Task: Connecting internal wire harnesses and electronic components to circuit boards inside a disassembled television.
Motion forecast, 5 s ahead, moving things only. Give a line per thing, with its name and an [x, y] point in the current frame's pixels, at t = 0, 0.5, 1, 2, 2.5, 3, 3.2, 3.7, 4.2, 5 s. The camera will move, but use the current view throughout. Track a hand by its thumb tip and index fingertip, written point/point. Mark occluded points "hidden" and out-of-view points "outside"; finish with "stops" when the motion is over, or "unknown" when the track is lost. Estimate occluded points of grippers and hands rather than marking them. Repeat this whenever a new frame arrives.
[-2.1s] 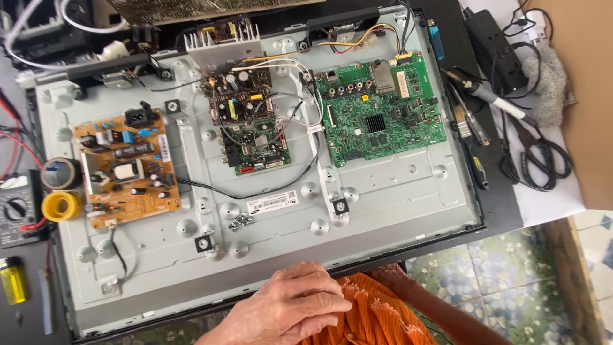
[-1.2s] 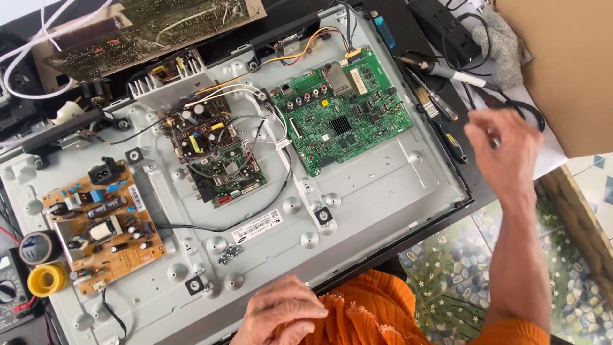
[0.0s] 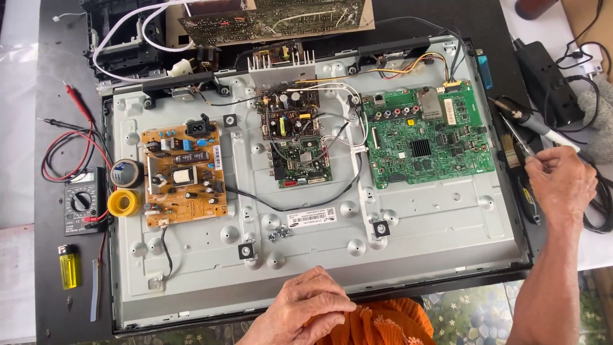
yellow lighter: [68, 267] [68, 267] [68, 267] [68, 267] [70, 255] [12, 255] [59, 234] [276, 197] [295, 178] [255, 177]
left hand: [345, 315]/[356, 306] [354, 310]/[361, 304] [347, 296]/[351, 286] [43, 264]/[22, 251] [68, 254]/[61, 255] [24, 259]/[12, 251] [69, 231]/[62, 221] [279, 205]/[296, 188] [310, 182]/[317, 168] [270, 181]/[275, 162]

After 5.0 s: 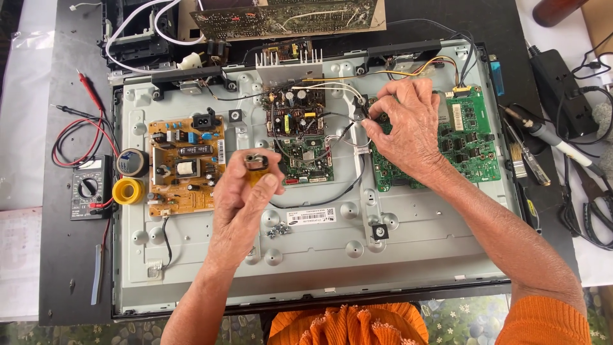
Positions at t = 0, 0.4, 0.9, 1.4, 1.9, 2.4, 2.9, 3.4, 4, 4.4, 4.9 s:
yellow lighter: [256, 170] [204, 182] [243, 178] [273, 160] [290, 150] [299, 141] [303, 124] [295, 122] [299, 126] [265, 128] [217, 86]
white wires with black sleeve: [364, 108] [365, 107] [358, 105] [366, 103] [360, 109] [349, 112] [343, 124] [334, 126] [343, 126] [355, 92] [355, 92]
left hand: [271, 175]/[277, 157] [219, 187]/[224, 167] [259, 182]/[265, 166] [289, 163]/[297, 152] [305, 157]/[310, 147] [321, 147]/[322, 134] [334, 115]/[330, 114] [322, 112]/[318, 111] [329, 120]/[323, 118] [276, 118]/[281, 113] [211, 75]/[223, 60]
right hand: [367, 120]/[375, 120] [373, 122]/[375, 106] [363, 110]/[362, 105] [376, 107]/[380, 109] [364, 119]/[373, 118] [346, 121]/[356, 116] [340, 131]/[349, 125] [346, 133]/[347, 131] [349, 137]/[351, 136] [378, 67]/[386, 90] outside/[322, 4]

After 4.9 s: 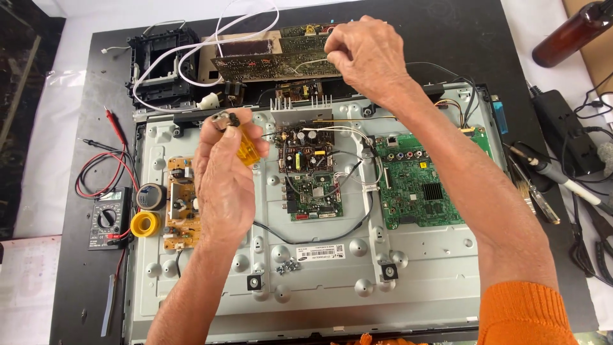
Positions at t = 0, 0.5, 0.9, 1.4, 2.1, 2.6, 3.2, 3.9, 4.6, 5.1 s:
yellow lighter: [239, 139] [168, 153] [187, 147] [194, 142] [222, 135] [277, 97] [214, 132] [207, 153] [190, 158] [187, 162]
left hand: [234, 132]/[245, 118] [152, 159]/[162, 140] [175, 149]/[186, 127] [180, 139]/[198, 120] [214, 126]/[230, 115] [282, 94]/[294, 89] [212, 133]/[237, 121] [208, 155]/[230, 144] [191, 160]/[211, 148] [185, 159]/[205, 153]
right hand: [337, 51]/[333, 57] [346, 70]/[345, 66] [355, 68]/[352, 76] [358, 63]/[356, 80] [356, 59]/[354, 60] [363, 46]/[363, 52] [301, 62]/[298, 61] [280, 91]/[271, 91] [295, 78]/[304, 73] [288, 71]/[289, 71]

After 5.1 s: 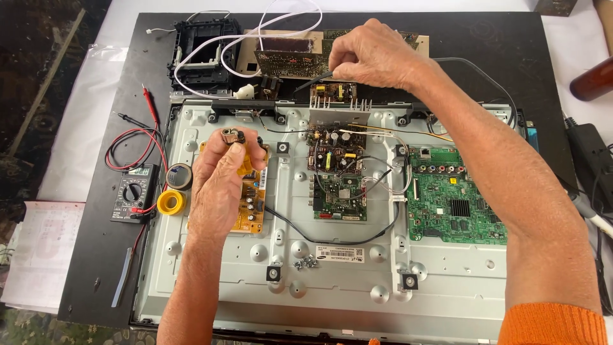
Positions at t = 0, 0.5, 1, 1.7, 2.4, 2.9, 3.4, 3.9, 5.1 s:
yellow lighter: [239, 149] [237, 152] [237, 154] [239, 152] [236, 151] [239, 155] [231, 156] [261, 209] [291, 231]
small black module with cable: [301, 88] [295, 93] hidden hidden hidden hidden [260, 38] [333, 131] [304, 206]
left hand: [238, 146]/[256, 142] [236, 150]/[253, 141] [237, 153]/[252, 143] [238, 150]/[255, 144] [234, 146]/[251, 136] [237, 152]/[254, 142] [235, 156]/[251, 148] [290, 213]/[293, 192] [313, 225]/[316, 223]
right hand: [336, 73]/[337, 74] [303, 96]/[299, 88] [292, 97]/[307, 93] [300, 81]/[303, 92] [291, 102]/[291, 100] [298, 96]/[298, 96] [283, 42]/[285, 46] [361, 133]/[369, 137] [527, 116]/[514, 114]

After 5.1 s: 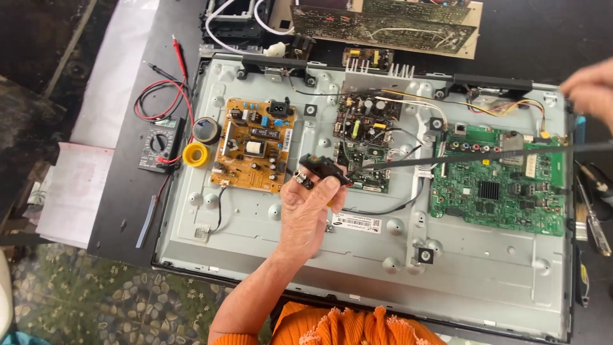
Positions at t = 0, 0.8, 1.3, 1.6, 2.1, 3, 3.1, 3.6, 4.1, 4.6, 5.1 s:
yellow lighter: [310, 185] [323, 197] [335, 207] [342, 217] [341, 219] [327, 209] [327, 209] [340, 212] [342, 216] [341, 214] [338, 209]
small black module with cable: [324, 169] [345, 189] [354, 204] [359, 204] [354, 204] [355, 213] [356, 205] [359, 204] [364, 210] [361, 207] [358, 202]
left hand: [333, 181]/[336, 180] [350, 204]/[352, 187] [351, 211]/[362, 180] [340, 221]/[358, 175] [352, 224]/[363, 187] [356, 216]/[350, 229] [354, 216]/[353, 234] [365, 217]/[354, 240] [371, 223]/[372, 223] [370, 219]/[369, 219] [367, 214]/[352, 244]
right hand: [577, 96]/[562, 93] [411, 248]/[413, 212] [389, 232]/[387, 220] [393, 231]/[388, 225] [374, 224]/[390, 219] [391, 217]/[390, 214] [393, 217]/[389, 216] [377, 220]/[380, 224] [389, 225]/[389, 234] [386, 214]/[390, 227] [384, 210]/[390, 224]

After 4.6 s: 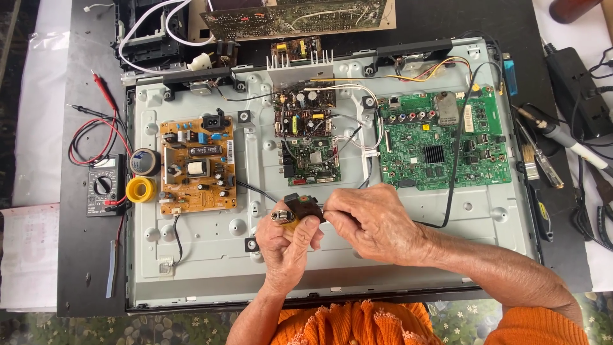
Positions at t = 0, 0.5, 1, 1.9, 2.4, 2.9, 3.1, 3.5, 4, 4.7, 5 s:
yellow lighter: [285, 219] [281, 215] [283, 202] [289, 215] [286, 207] [294, 208] [283, 207] [281, 213] [277, 212] [283, 211] [286, 203]
small black module with cable: [304, 207] [299, 203] [302, 193] [308, 201] [304, 197] [312, 197] [303, 196] [299, 200] [296, 200] [302, 200] [308, 193]
left hand: [313, 217]/[317, 216] [309, 213]/[305, 246] [305, 205]/[314, 206] [314, 211]/[319, 210] [312, 207]/[315, 239] [317, 206]/[321, 207] [310, 206]/[311, 237] [306, 210]/[309, 241] [304, 210]/[309, 238] [309, 209]/[316, 232] [312, 204]/[320, 214]
right hand: [329, 208]/[337, 219] [325, 205]/[335, 217] [326, 206]/[333, 214] [331, 206]/[340, 214] [334, 206]/[336, 212] [336, 202]/[343, 212] [330, 205]/[333, 211] [325, 204]/[332, 212] [325, 207]/[331, 214] [330, 204]/[332, 212] [338, 199]/[339, 204]

